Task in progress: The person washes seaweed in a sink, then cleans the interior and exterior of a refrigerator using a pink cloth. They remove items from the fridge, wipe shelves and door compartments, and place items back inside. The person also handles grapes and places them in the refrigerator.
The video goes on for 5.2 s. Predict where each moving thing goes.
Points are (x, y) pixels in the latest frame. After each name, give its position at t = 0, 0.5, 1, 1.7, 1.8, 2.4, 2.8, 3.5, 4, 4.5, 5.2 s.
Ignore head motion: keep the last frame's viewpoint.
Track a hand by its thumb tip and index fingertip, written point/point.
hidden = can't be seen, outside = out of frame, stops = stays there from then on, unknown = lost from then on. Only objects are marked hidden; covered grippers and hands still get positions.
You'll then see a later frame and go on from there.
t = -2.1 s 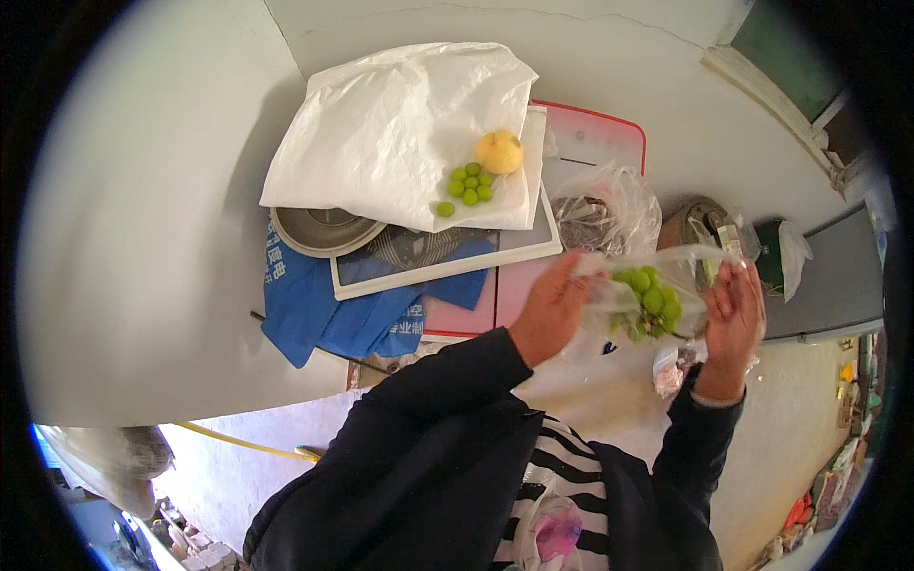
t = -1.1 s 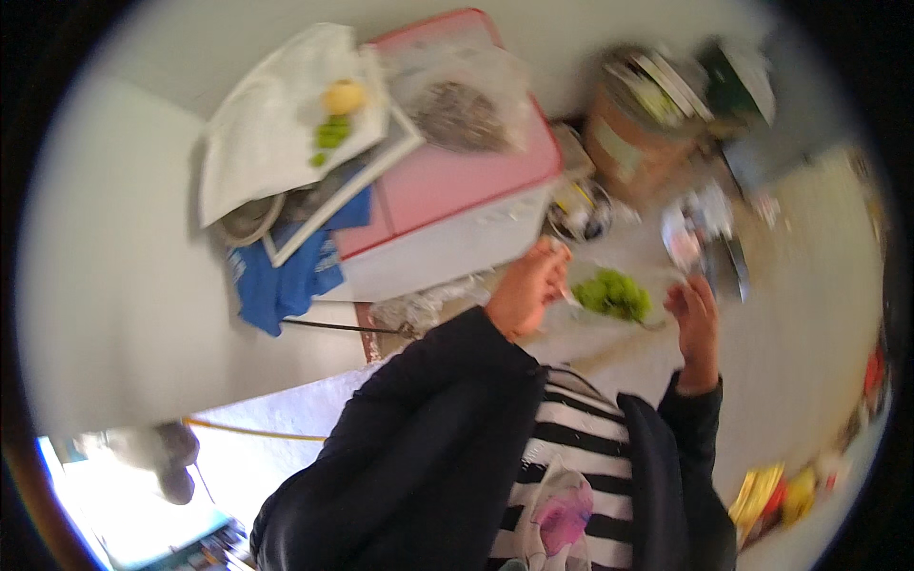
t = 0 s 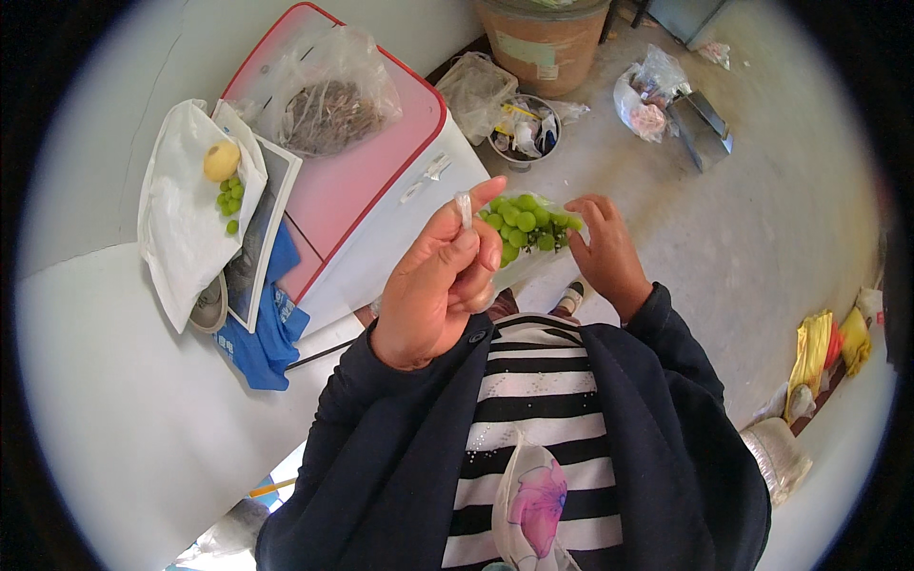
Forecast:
clear plastic bag of green grapes: (526, 226) (520, 252) (523, 252) (469, 251) (459, 248) (333, 296) (271, 322) (245, 328) (241, 325) (231, 322) (300, 304)
small handful of green grapes: hidden hidden hidden hidden hidden (497, 248) (469, 240) (410, 224) (298, 197) (221, 183) (221, 183)
left hand: (470, 229)/(493, 185) (455, 242)/(481, 191) (462, 257)/(495, 209) (362, 252)/(389, 205) (342, 259)/(368, 212) (295, 290)/(319, 246) (280, 290)/(306, 246) (220, 315)/(224, 280) (216, 310)/(228, 275) (214, 318)/(223, 284) (219, 310)/(226, 279)
right hand: (575, 232)/(573, 208) (575, 255)/(564, 239) (545, 272)/(555, 252) (530, 255)/(532, 239) (530, 246)/(529, 235) (480, 237)/(479, 239) (432, 261)/(439, 239) (398, 218)/(398, 223) (213, 188)/(207, 192) (236, 232)/(233, 231) (359, 296)/(347, 289)

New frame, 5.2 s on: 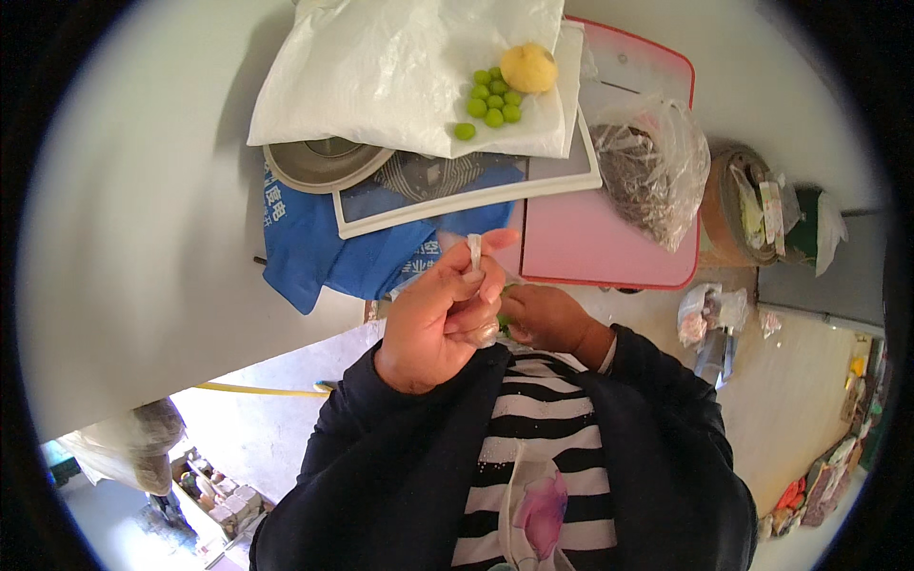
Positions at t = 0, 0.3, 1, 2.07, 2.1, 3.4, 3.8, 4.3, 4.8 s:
clear plastic bag of green grapes: (506, 314) (510, 311) (527, 315) (712, 495) (713, 495) (820, 447) (823, 402) (828, 372) (836, 353)
single green grape: hidden (525, 246) (464, 79) hidden hidden hidden hidden hidden hidden
silver upper refrigerator door: hidden hidden hidden (861, 329) (861, 329) (861, 329) (861, 329) (864, 302) (871, 357)
left hand: (475, 265)/(509, 235) (469, 264)/(502, 234) (500, 265)/(533, 244) (749, 485)/(749, 481) (749, 485)/(748, 482) (807, 444)/(815, 437) (822, 397)/(827, 392) (826, 370)/(828, 365) (835, 350)/(838, 341)
right hand: (513, 328)/(508, 311) (522, 259)/(524, 237) (535, 170)/(529, 139) (703, 501)/(698, 498) (705, 507)/(701, 503) (822, 454)/(823, 450) (856, 406)/(861, 397) unknown

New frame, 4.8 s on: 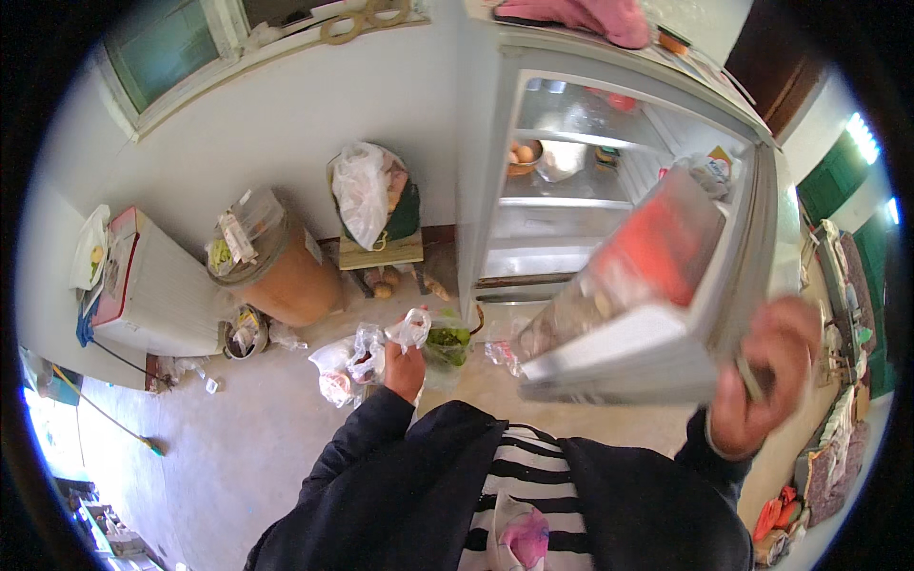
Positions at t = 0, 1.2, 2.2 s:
clear plastic bag of green grapes: (444, 343) (636, 140) (625, 122)
silver upper refrigerator door: (671, 285) (731, 330) (715, 363)
left hand: (415, 338)/(416, 318) (625, 138)/(620, 127) (621, 122)/(630, 102)
right hand: (717, 370)/(752, 345) (794, 463)/(815, 474) (799, 504)/(804, 509)

